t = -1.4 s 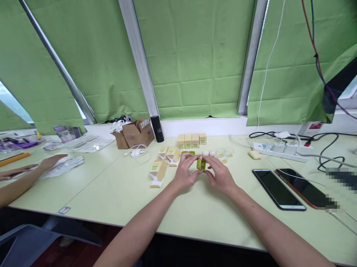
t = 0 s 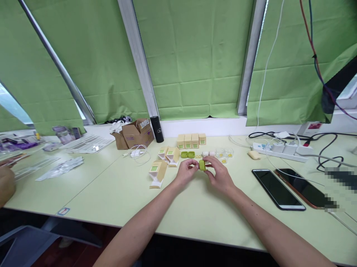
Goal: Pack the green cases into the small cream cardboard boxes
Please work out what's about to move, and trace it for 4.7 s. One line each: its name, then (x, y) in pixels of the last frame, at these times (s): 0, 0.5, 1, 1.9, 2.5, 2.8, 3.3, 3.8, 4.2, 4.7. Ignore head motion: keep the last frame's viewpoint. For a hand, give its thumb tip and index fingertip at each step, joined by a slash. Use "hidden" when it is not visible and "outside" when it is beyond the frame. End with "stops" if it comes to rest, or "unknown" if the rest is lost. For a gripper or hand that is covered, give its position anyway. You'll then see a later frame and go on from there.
left hand: (201, 166)/(199, 168) (200, 167)/(198, 167) (200, 166)/(198, 166) (201, 164)/(197, 166) (194, 160)/(193, 162) (194, 163)/(194, 159) (201, 169)/(202, 158) stops

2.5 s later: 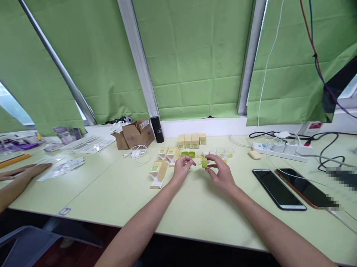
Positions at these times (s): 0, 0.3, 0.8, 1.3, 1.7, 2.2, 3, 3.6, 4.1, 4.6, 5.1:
left hand: (194, 160)/(193, 162) (195, 163)/(195, 159) (202, 169)/(203, 158) (202, 169)/(202, 157) (201, 169)/(202, 158) (201, 169)/(202, 158) (202, 168)/(202, 158) (202, 168)/(202, 158) (202, 168)/(201, 156) (200, 165)/(201, 161) (199, 163)/(200, 162)
right hand: (208, 168)/(205, 157) (208, 168)/(203, 157) (207, 169)/(203, 158) (207, 169)/(202, 164) (207, 169)/(199, 165) (208, 169)/(199, 164) (208, 169)/(199, 165) (208, 169)/(199, 166) (207, 168)/(200, 163) (209, 164)/(205, 159) (205, 170)/(204, 158)

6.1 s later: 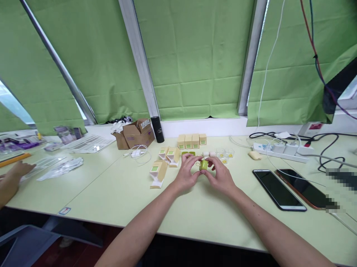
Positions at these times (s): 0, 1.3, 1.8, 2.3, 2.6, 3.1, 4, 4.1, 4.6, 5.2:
green plastic case: (204, 165) (194, 161) (192, 160) (194, 161) (194, 161) (194, 161) (196, 161) (197, 162) (199, 164) (201, 165)
white round insert: hidden (207, 158) (205, 155) (208, 158) (208, 160) (208, 164) (207, 161) (206, 162) (205, 164) (205, 165)
left hand: (203, 170)/(204, 158) (193, 168)/(192, 157) (193, 166)/(191, 156) (194, 167)/(192, 156) (194, 167)/(192, 156) (194, 167)/(193, 156) (195, 168)/(196, 156) (195, 168)/(197, 156) (200, 169)/(201, 159) (200, 170)/(202, 160)
right hand: (204, 170)/(204, 162) (211, 161)/(209, 159) (207, 156)/(206, 158) (211, 159)/(209, 160) (209, 163)/(210, 159) (206, 164)/(208, 160) stops

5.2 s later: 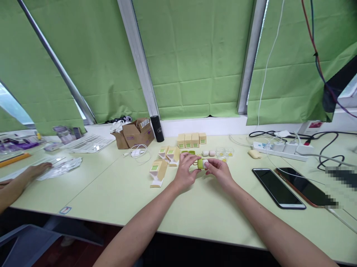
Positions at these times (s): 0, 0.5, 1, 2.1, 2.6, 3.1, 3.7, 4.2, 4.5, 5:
left hand: (200, 169)/(201, 159) (200, 169)/(201, 159) (201, 168)/(202, 157) (198, 162)/(197, 151) (202, 164)/(201, 153) (203, 163)/(200, 155) (203, 163)/(200, 155) (206, 166)/(202, 157) stops

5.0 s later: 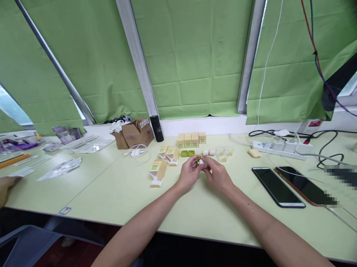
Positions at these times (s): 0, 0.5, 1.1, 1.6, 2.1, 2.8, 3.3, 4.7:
green plastic case: (199, 160) (200, 160) (202, 159) (204, 159) (202, 162) (198, 157) (194, 155) (191, 154)
white round insert: (201, 162) (202, 162) (206, 157) (206, 154) (203, 157) (201, 160) (197, 158) (194, 157)
clear cover with yellow sticker: (223, 157) (223, 157) (223, 157) (223, 157) (223, 157) (223, 157) (222, 159) (200, 167)
left hand: (205, 165)/(202, 157) (205, 164)/(202, 156) (199, 161)/(198, 154) (199, 165)/(202, 155) (201, 167)/(203, 156) (199, 159)/(196, 155) (194, 155)/(195, 156) (191, 153)/(191, 155)
right hand: (205, 166)/(199, 161) (204, 167)/(201, 158) (204, 163)/(206, 155) (207, 156)/(207, 156) (208, 157)/(205, 162) (223, 156)/(221, 154) (224, 160)/(221, 160) (199, 172)/(198, 162)

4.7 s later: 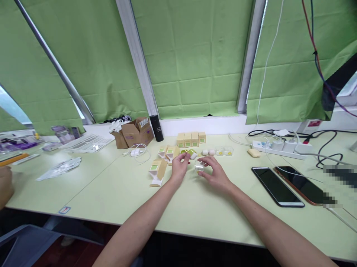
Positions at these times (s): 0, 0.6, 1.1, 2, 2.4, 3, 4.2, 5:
green plastic case: (191, 154) (190, 153) (191, 153) (194, 155) (197, 157) (198, 158) (201, 159) (201, 157)
white round insert: (194, 156) (193, 156) (193, 156) (197, 158) (199, 161) (200, 162) hidden hidden
clear cover with yellow sticker: (200, 167) (204, 158) (206, 158) (202, 164) (201, 165) (201, 165) (202, 162) (205, 159)
left hand: (191, 152)/(191, 154) (190, 152)/(190, 154) (191, 152)/(190, 154) (194, 155)/(193, 155) (197, 157)/(195, 156) (198, 159)/(196, 156) (201, 165)/(197, 155) (200, 165)/(196, 153)
right hand: (199, 171)/(198, 162) (209, 155)/(208, 155) (210, 156)/(208, 157) (204, 164)/(204, 159) (203, 165)/(204, 159) (203, 165)/(204, 159) (203, 164)/(204, 154) (208, 160)/(205, 152)

